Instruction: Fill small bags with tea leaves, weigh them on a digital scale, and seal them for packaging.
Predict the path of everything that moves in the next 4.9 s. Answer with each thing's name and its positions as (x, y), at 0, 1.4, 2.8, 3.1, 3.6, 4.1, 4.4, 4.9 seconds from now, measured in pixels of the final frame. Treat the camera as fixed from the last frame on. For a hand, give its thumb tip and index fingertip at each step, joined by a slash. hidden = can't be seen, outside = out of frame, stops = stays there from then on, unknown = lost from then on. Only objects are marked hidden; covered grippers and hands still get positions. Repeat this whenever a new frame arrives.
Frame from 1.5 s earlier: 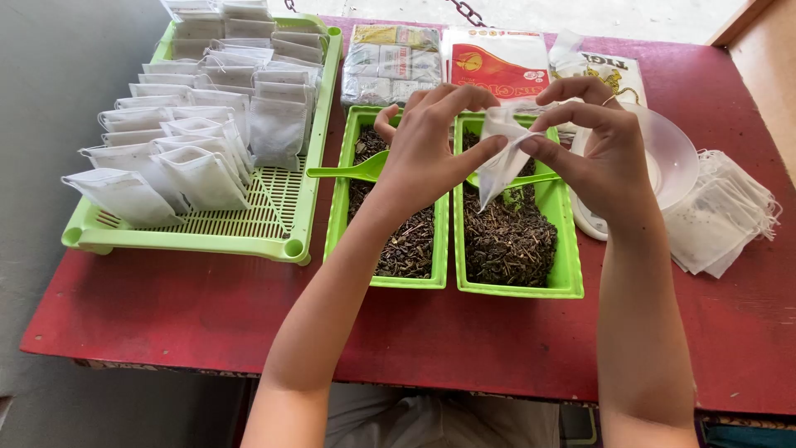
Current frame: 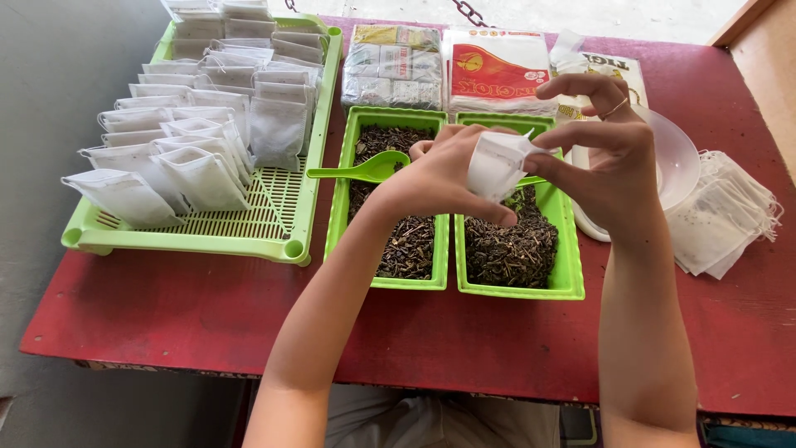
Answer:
white drawstring tea bag: (498, 164) (473, 163) (456, 165) (469, 171) (483, 155) (474, 134) (475, 135) (494, 127)
green plastic spoon: (527, 182) (525, 150) (575, 141) (568, 134) (556, 109) (536, 153) (509, 173) (506, 185)
left hand: (516, 226)/(514, 149) (439, 194)/(437, 162) (428, 198)/(416, 179) (444, 208)/(426, 200) (482, 198)/(460, 189) (457, 172)/(444, 168) (453, 175)/(442, 160) (477, 166)/(460, 155)
right hand: (519, 159)/(535, 156) (540, 140)/(549, 130) (611, 120)/(619, 112) (615, 109)/(620, 105) (610, 114)/(625, 97) (560, 129)/(584, 112) (538, 154)/(541, 156) (498, 166)/(502, 129)

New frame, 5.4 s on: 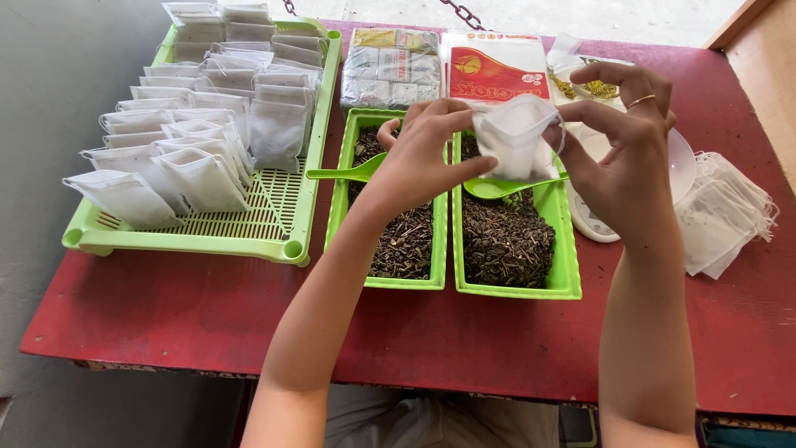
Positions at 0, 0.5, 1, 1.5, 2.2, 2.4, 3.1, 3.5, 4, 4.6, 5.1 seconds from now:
white drawstring tea bag: (515, 138) (518, 141) (511, 104) (517, 98) (508, 97) (509, 99) (527, 123) (516, 122) (523, 123) (513, 107) (508, 101)
left hand: (499, 166)/(491, 129) (512, 199)/(493, 125) (505, 169)/(489, 157) (496, 156)/(492, 144) (504, 157)/(490, 154) (502, 157)/(495, 154) (507, 169)/(501, 137) (498, 138)/(499, 133) (500, 146)/(478, 148) (498, 135)/(492, 119) (498, 131)/(488, 117)
right hand: (547, 128)/(550, 124) (551, 122)/(557, 117) (552, 130)/(537, 105) (522, 148)/(524, 124) (508, 164)/(509, 125) (503, 161)/(510, 135) (503, 145)/(510, 130) (498, 140)/(500, 127) (513, 144)/(507, 118) (499, 167)/(504, 141) (503, 166)/(504, 143)

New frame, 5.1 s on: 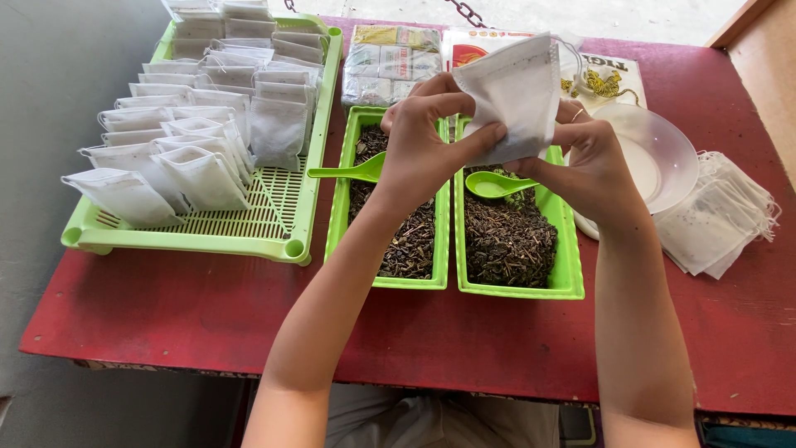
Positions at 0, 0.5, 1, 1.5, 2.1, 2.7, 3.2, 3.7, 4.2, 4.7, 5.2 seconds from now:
white drawstring tea bag: (512, 100) (520, 97) (517, 114) (499, 142) (509, 131) (641, 117) (655, 136) (642, 127) stops
left hand: (502, 130)/(492, 116) (503, 128)/(500, 117) (499, 126)/(500, 121) (479, 131)/(469, 126) (486, 114)/(480, 113) (621, 85)/(619, 93) (640, 105)/(642, 114) (619, 118)/(627, 82) (594, 112)/(599, 84) (611, 112)/(604, 103) (628, 94)/(621, 97)
right hand: (506, 165)/(508, 142) (514, 158)/(515, 138) (521, 131)/(519, 122) (523, 134)/(528, 113) (544, 113)/(551, 113) (684, 112)/(692, 111) (692, 138)/(697, 137) (704, 149)/(702, 138) (716, 155)/(709, 147) (674, 134)/(675, 129) (671, 121)/(676, 117)

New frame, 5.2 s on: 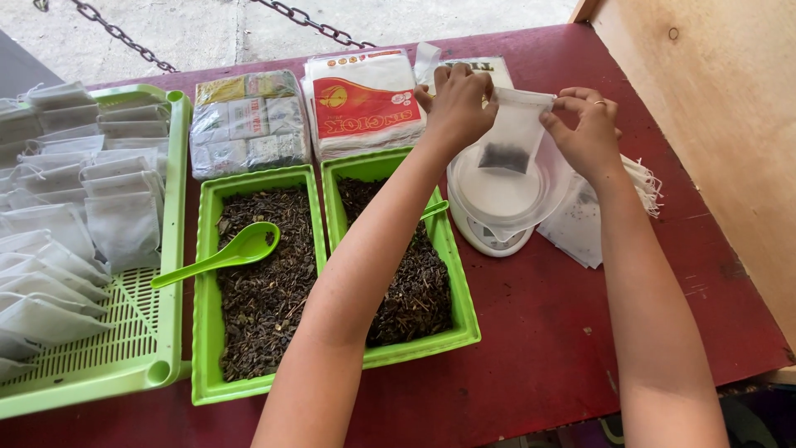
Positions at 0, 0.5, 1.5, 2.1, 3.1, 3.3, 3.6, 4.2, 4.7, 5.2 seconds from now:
white drawstring tea bag: (514, 131) (517, 123) (140, 190) (100, 255) (105, 259) stops
white drawstring tea bag: (580, 221) (580, 221) (580, 221) (580, 221) (580, 221) (580, 221) (580, 221) (580, 221) (615, 220) (574, 183)
left hand: (492, 98)/(488, 102) (482, 98)/(481, 102) (100, 170)/(99, 167) (62, 243)/(73, 245) (260, 158)/(265, 152) (369, 148)/(371, 143) (500, 154)/(502, 146) (588, 199)/(584, 191) (584, 198)/(580, 188) (572, 100)/(551, 116)
right hand: (540, 116)/(546, 109) (546, 111)/(554, 107) (189, 162)/(191, 151) (134, 235)/(149, 226) (314, 162)/(316, 153) (411, 143)/(410, 139) (553, 150)/(551, 141) (609, 211)/(612, 202) (624, 198)/(626, 193) (619, 110)/(616, 111)

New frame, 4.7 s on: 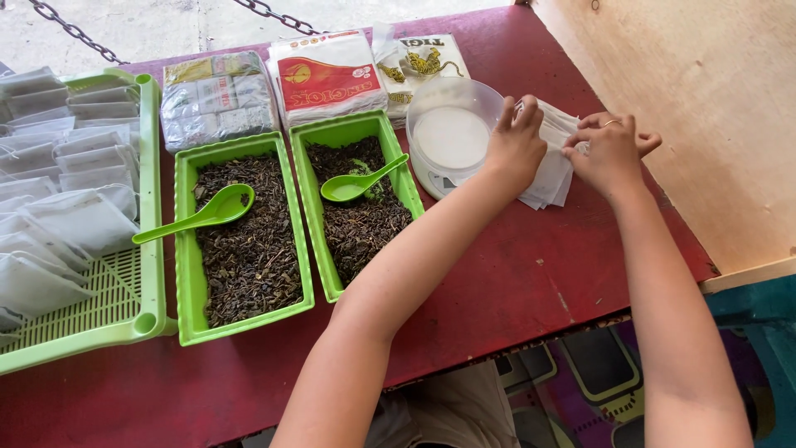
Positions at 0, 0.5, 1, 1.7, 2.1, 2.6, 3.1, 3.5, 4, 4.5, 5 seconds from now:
white drawstring tea bag: (550, 152) (491, 78) (271, 122) (244, 150) (247, 161) (245, 164) (242, 190) (236, 168) (223, 163) (231, 168) (215, 167)
left hand: (531, 150)/(528, 144) (497, 40)/(488, 65) (287, 60)/(295, 66) (266, 119)/(260, 118) (279, 131)/(274, 134) (310, 148)/(288, 135) (300, 143)/(290, 146) (288, 142)/(271, 139) (283, 144)/(273, 149) (311, 159)/(280, 140) (311, 164)/(280, 112)
right hand: (569, 153)/(570, 148) (545, 58)/(542, 58) (344, 73)/(343, 68) (328, 107)/(332, 100) (317, 130)/(325, 118) (304, 133)/(322, 126) (297, 146)/(293, 126) (314, 123)/(315, 115) (299, 155)/(300, 113) (318, 134)/(315, 124) (321, 127)/(321, 111)

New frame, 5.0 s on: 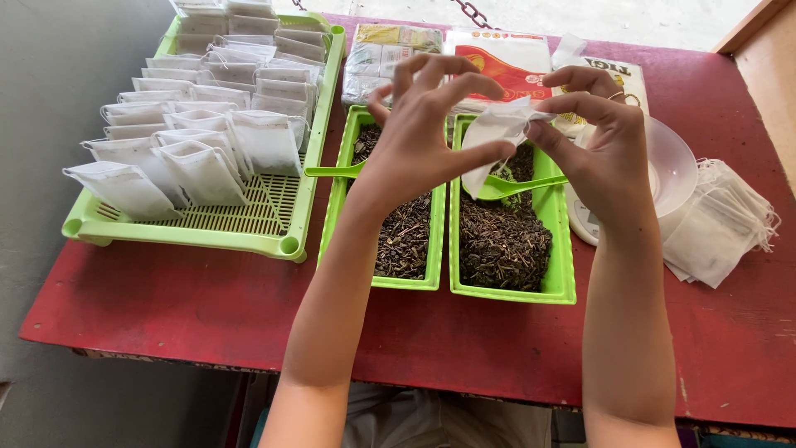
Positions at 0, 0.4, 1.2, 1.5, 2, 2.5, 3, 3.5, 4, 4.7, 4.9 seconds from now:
green plastic spoon: (502, 188) (502, 188) (502, 188) (504, 186) (523, 174) (518, 189) (543, 171) (562, 134) (569, 109) (525, 165) (514, 171)
white drawstring tea bag: (495, 139) (509, 125) (476, 128) (468, 131) (473, 133) (474, 137) (457, 144) (470, 158) (503, 127) (441, 91) (445, 96)
left hand: (515, 159)/(499, 99) (487, 189)/(490, 133) (451, 168)/(452, 122) (442, 162)/(436, 142) (447, 158)/(442, 141) (446, 167)/(442, 144) (414, 169)/(421, 158) (427, 178)/(434, 174) (487, 170)/(478, 170) (415, 135)/(415, 127) (419, 135)/(420, 128)
right hand: (525, 125)/(535, 110) (553, 120)/(560, 108) (543, 165)/(541, 142) (535, 189)/(537, 182) (542, 148)/(556, 137) (519, 167)/(526, 163) (564, 137)/(577, 140) (611, 100)/(614, 99) (600, 103)/(607, 101) (538, 143)/(551, 125) (524, 147)/(536, 142)

